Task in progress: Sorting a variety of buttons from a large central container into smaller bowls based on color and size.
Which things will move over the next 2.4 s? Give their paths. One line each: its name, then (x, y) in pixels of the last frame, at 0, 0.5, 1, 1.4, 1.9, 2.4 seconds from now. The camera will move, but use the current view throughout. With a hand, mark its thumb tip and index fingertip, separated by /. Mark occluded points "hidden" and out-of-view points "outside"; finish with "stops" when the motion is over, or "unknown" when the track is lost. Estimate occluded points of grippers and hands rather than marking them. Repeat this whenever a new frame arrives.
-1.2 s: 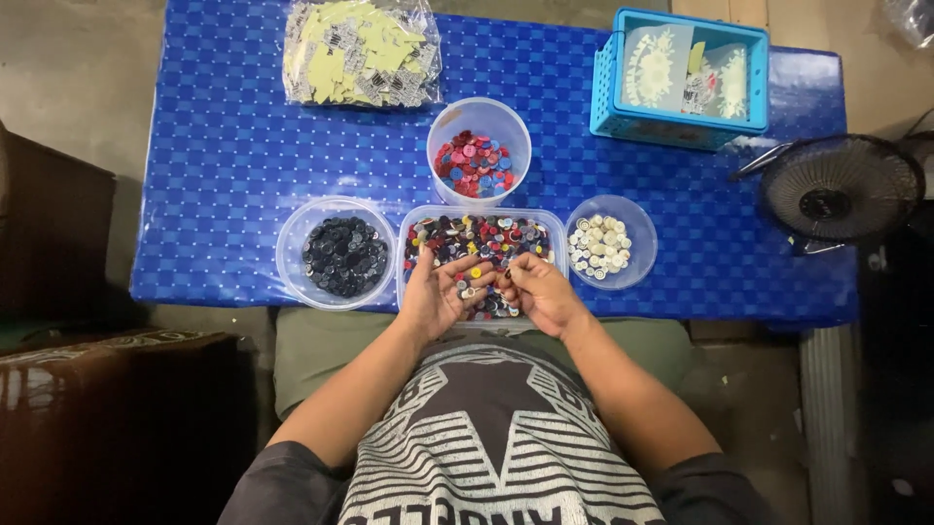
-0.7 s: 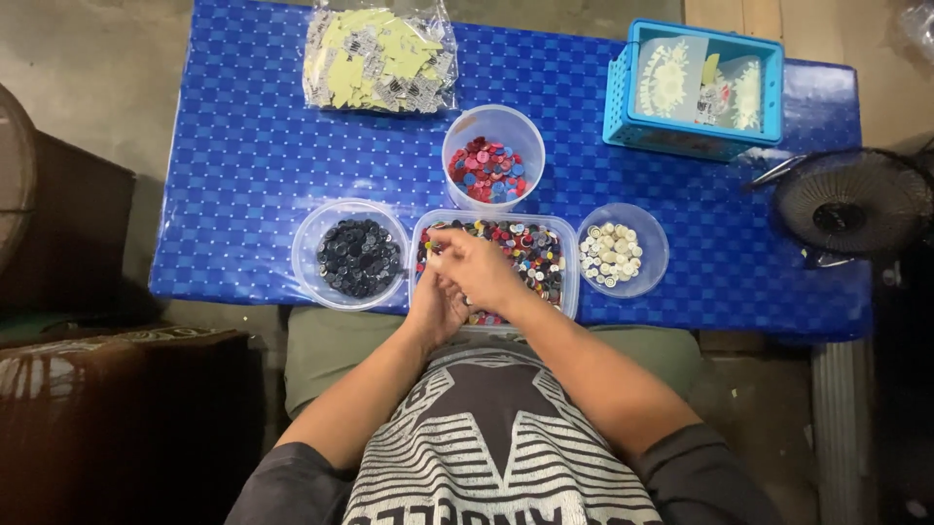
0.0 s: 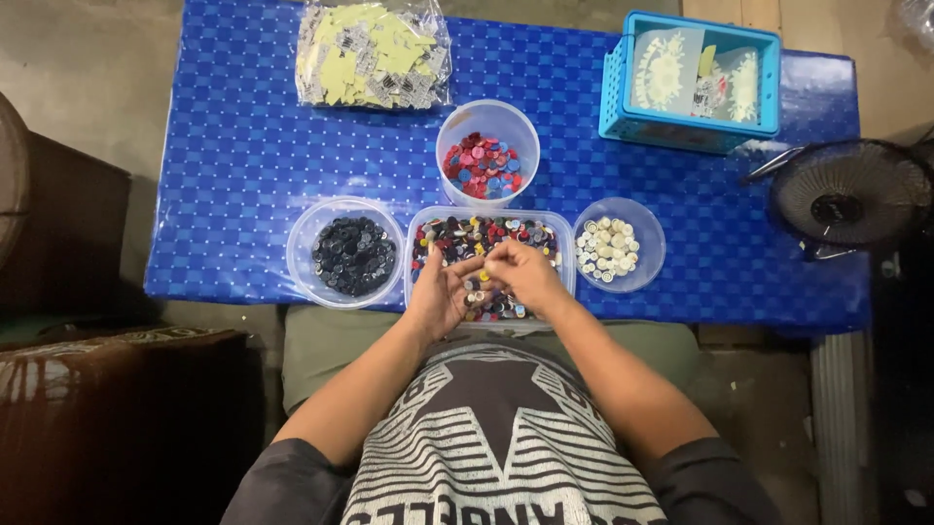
right hand: (484, 268)/(483, 264) (508, 254)/(504, 256) (478, 278)/(471, 266) (483, 274)/(487, 274) (468, 295)/(466, 291) (476, 292)/(470, 290)

